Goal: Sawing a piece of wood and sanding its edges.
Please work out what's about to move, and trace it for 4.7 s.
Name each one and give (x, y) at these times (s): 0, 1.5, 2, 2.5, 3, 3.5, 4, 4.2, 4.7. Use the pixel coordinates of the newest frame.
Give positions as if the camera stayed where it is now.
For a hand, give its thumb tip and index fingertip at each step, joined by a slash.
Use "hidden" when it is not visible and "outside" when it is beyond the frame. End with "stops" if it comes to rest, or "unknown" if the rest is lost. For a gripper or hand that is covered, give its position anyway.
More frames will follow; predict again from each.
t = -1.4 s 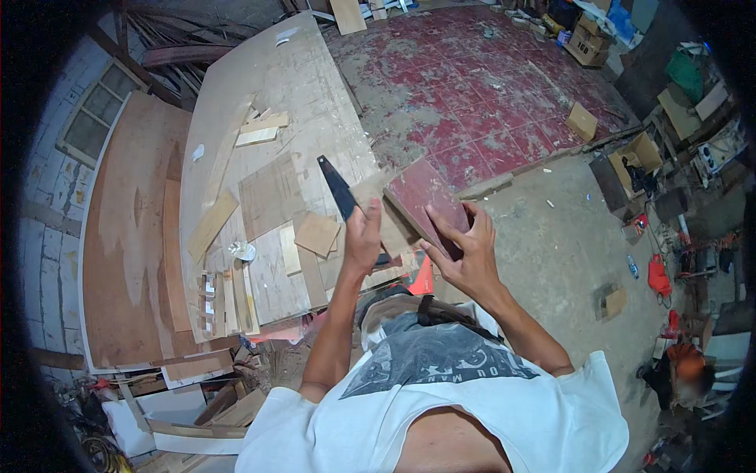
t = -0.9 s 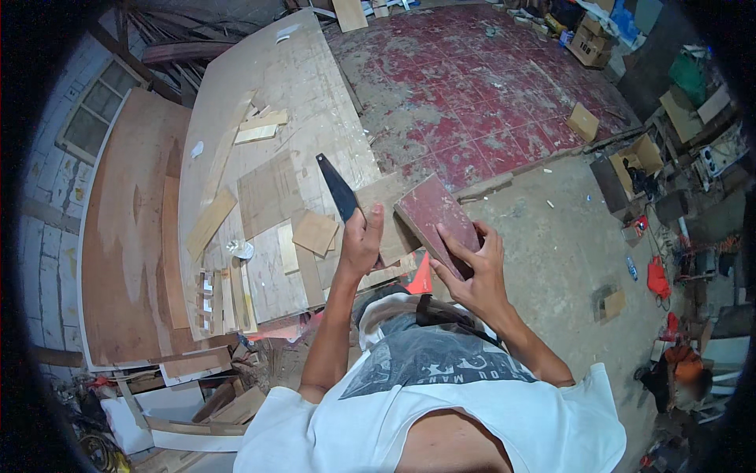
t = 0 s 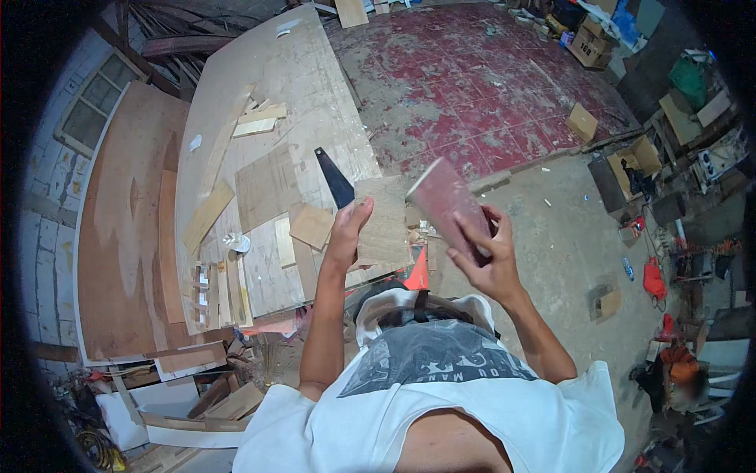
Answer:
maroon sandpaper block: (451, 209) (458, 183) (451, 190) (442, 185) (455, 199) (458, 176) (442, 192) (429, 208) (464, 178)
small rectangular plywood piece: (380, 221) (418, 213) (406, 208) (403, 206) (392, 211) (426, 215) (414, 212) (381, 198) (367, 214)
left hand: (367, 200)/(379, 200) (410, 218)/(413, 212) (407, 210)/(415, 193) (399, 207)/(404, 195) (379, 190)/(397, 185) (414, 199)/(414, 188) (401, 192)/(405, 184) (364, 179)/(380, 176) (349, 193)/(367, 187)
right hand: (452, 255)/(455, 221) (449, 221)/(462, 189) (445, 222)/(456, 188) (437, 221)/(448, 187) (450, 219)/(462, 186) (456, 195)/(463, 165) (444, 211)/(452, 180) (437, 230)/(441, 199) (450, 217)/(446, 194)

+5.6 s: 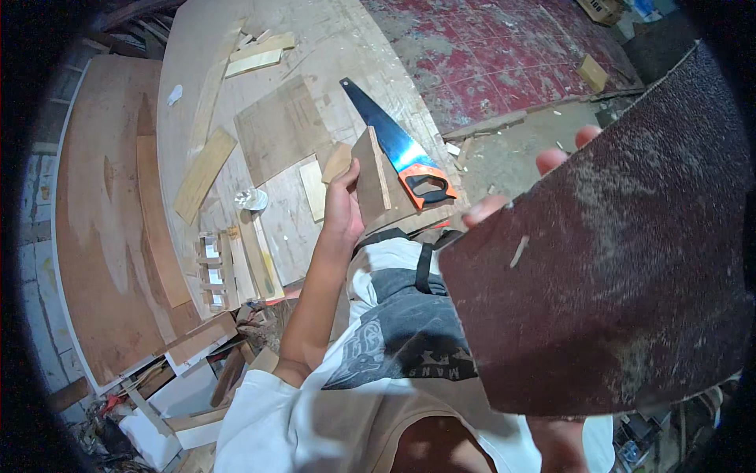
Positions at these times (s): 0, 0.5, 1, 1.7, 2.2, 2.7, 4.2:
maroon sandpaper block: (608, 272) (639, 242) (515, 147) (535, 98) (501, 79) (451, 105) (436, 133)
small rectangular plywood piece: (372, 177) (383, 176) (454, 157) (519, 143) (471, 117) (408, 135) (377, 171)
left hand: (355, 159)/(373, 156) (365, 155)/(381, 150) (438, 138)/(445, 133) (514, 124)/(504, 120) (463, 100)/(459, 103) (397, 117)/(399, 113) (355, 144)/(366, 133)
right hand: (536, 176)/(528, 125) (572, 235)/(560, 172) (518, 190)/(527, 134) (531, 143)/(556, 94) (490, 132)/(518, 78) (433, 157)/(462, 101) (430, 188)/(440, 143)

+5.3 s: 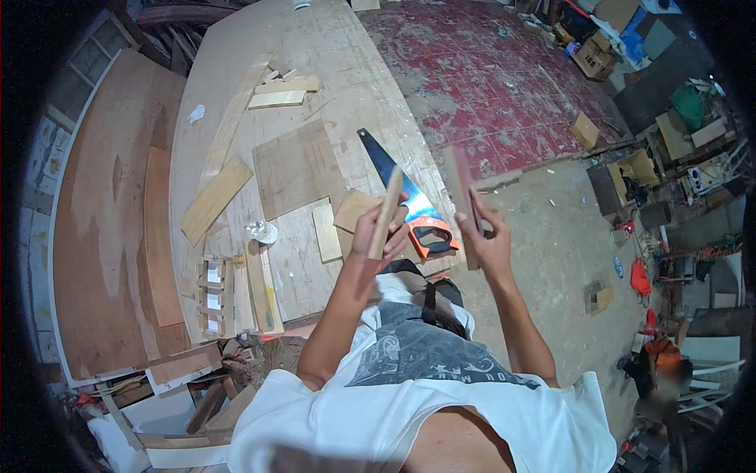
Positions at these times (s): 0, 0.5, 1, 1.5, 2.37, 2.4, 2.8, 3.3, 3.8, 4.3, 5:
maroon sandpaper block: (465, 203) (418, 255) (379, 257) (370, 252) (376, 258) stops
small rectangular plywood piece: (385, 213) (372, 224) (290, 292) (294, 302) (308, 328) (309, 328) (306, 306) (320, 290) (366, 240) (402, 234) (378, 244)
small rectangular plywood piece: (377, 220) (377, 220) (377, 220) (377, 220) (377, 220) (377, 220) (378, 219) (376, 222) (381, 233) (416, 231) (388, 237)
square plywood block: (354, 212) (354, 212) (354, 212) (354, 212) (344, 214) (340, 217) (324, 235) stops
left hand: (387, 197)/(410, 199) (366, 205)/(393, 213) (273, 278)/(292, 280) (265, 308)/(292, 301) (286, 325)/(294, 320) (286, 324)/(296, 319) (283, 302)/(288, 299) (299, 281)/(306, 277) (354, 215)/(380, 210) (404, 199)/(433, 200) (382, 216)/(404, 213)
right hand: (457, 221)/(470, 192) (422, 278)/(425, 256) (397, 283)/(387, 260) (385, 265)/(380, 249) (362, 223)/(371, 199) (360, 226)/(368, 202) (381, 226)/(375, 197) (375, 232)/(379, 189) (389, 275)/(391, 195) (410, 274)/(418, 193) (396, 276)/(395, 187)

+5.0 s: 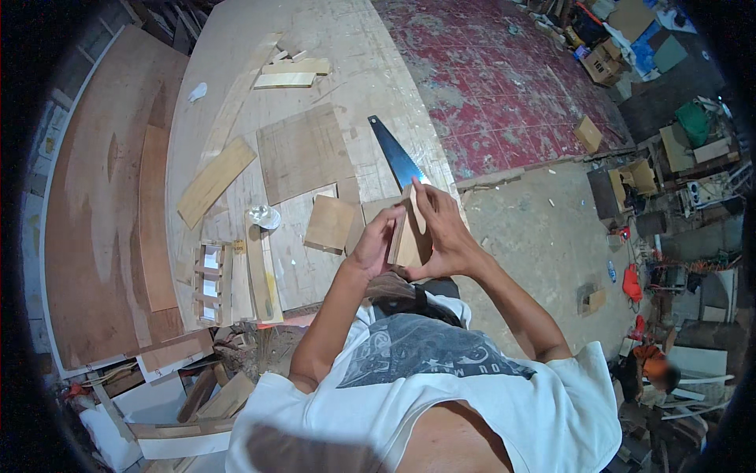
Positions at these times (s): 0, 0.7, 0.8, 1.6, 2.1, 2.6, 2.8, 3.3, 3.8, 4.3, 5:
small rectangular plywood piece: (395, 236) (411, 230) (414, 229) (428, 209) (436, 204) (426, 189) (425, 190) (408, 216) (410, 218) (411, 221) (429, 192)
small rectangular plywood piece: (411, 231) (434, 221) (440, 220) (452, 205) (486, 193) (467, 182) (461, 184) (446, 209) (444, 222) (440, 221) (448, 194)
left hand: (399, 208)/(420, 205) (412, 223)/(422, 201) (413, 223)/(424, 201) (419, 219)/(417, 203) (414, 216)/(419, 192) (407, 201)/(411, 187) (409, 200)/(408, 185) (399, 190)/(418, 174) (388, 191)/(422, 173) (394, 203)/(425, 180) (417, 202)/(416, 191)
right hand: (411, 270)/(418, 179) (422, 268)/(437, 171) (423, 268)/(438, 171) (452, 225)/(475, 159) (461, 218)/(462, 186) (444, 220)/(447, 197) (446, 217)/(449, 198) (443, 257)/(438, 231) (432, 265)/(425, 254) (434, 264)/(434, 249) (457, 223)/(454, 206)

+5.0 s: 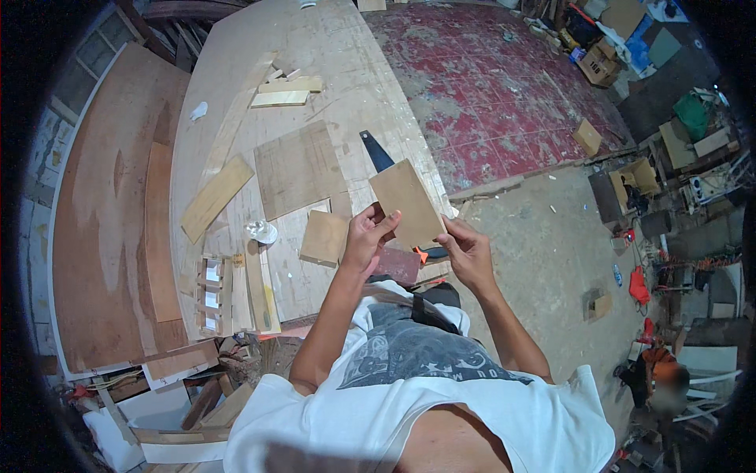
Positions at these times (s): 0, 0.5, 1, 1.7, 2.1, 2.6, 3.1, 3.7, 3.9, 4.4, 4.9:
maroon sandpaper block: (395, 265) (395, 265) (395, 265) (395, 265) (395, 265) (395, 265) (376, 263) (372, 267) (374, 257) (391, 212) (428, 197)
small rectangular plywood piece: (409, 205) (406, 208) (407, 212) (430, 229) (431, 232) (385, 228) (320, 288) (333, 265) (346, 261) (368, 243) (399, 236)
small rectangular plywood piece: (406, 206) (404, 209) (408, 214) (434, 236) (434, 241) (380, 234) (314, 287) (318, 276) (327, 272) (358, 249) (399, 233)
left hand: (397, 214)/(397, 204) (393, 216)/(394, 206) (400, 225)/(395, 207) (416, 251)/(393, 193) (418, 254)/(398, 197) (377, 235)/(372, 223) (315, 289)/(315, 288) (317, 266)/(324, 263) (327, 262)/(331, 256) (360, 234)/(359, 223) (392, 224)/(388, 218)
right hand: (438, 233)/(435, 217) (431, 239)/(434, 220) (430, 240)/(433, 213) (446, 241)/(466, 205) (449, 241)/(465, 206) (425, 236)/(427, 219) (400, 285)/(397, 252) (384, 279)/(387, 253) (389, 263)/(381, 259) (396, 238)/(400, 205) (422, 226)/(428, 196)

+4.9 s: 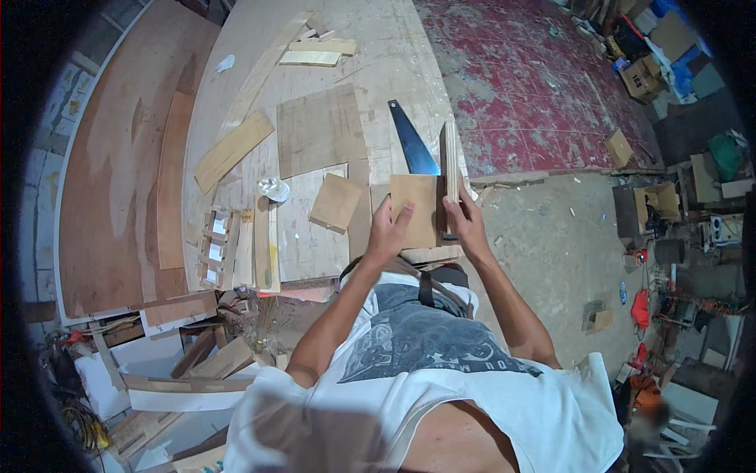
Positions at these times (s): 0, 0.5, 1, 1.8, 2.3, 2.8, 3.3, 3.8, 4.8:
maroon sandpaper block: (450, 177) (404, 216) (397, 225) stops
small rectangular plywood piece: (415, 212) (328, 215) (357, 237) (442, 257) (444, 228) (446, 205) (476, 191) (483, 191) (492, 198)
small rectangular plywood piece: (413, 210) (320, 216) (336, 246) (319, 233) (329, 234) stops
square plywood block: (335, 202) (335, 202) (335, 202) (335, 202) (336, 202) (395, 172) (445, 180) (449, 186) (458, 193)
left hand: (409, 199)/(406, 191) (313, 212)/(310, 210) (336, 236)/(343, 235) (318, 225)/(306, 223) (329, 205)/(310, 195) (377, 189)/(380, 175) (425, 202)/(425, 187) (430, 208)/(431, 194) (447, 219)/(446, 203)
right hand: (440, 206)/(451, 176) (400, 238)/(409, 211) (371, 229)/(362, 223) (440, 250)/(436, 243) (445, 223)/(450, 211) (449, 200)/(454, 184) (476, 185)/(482, 169) (484, 183)/(491, 166) (489, 188)/(491, 181)

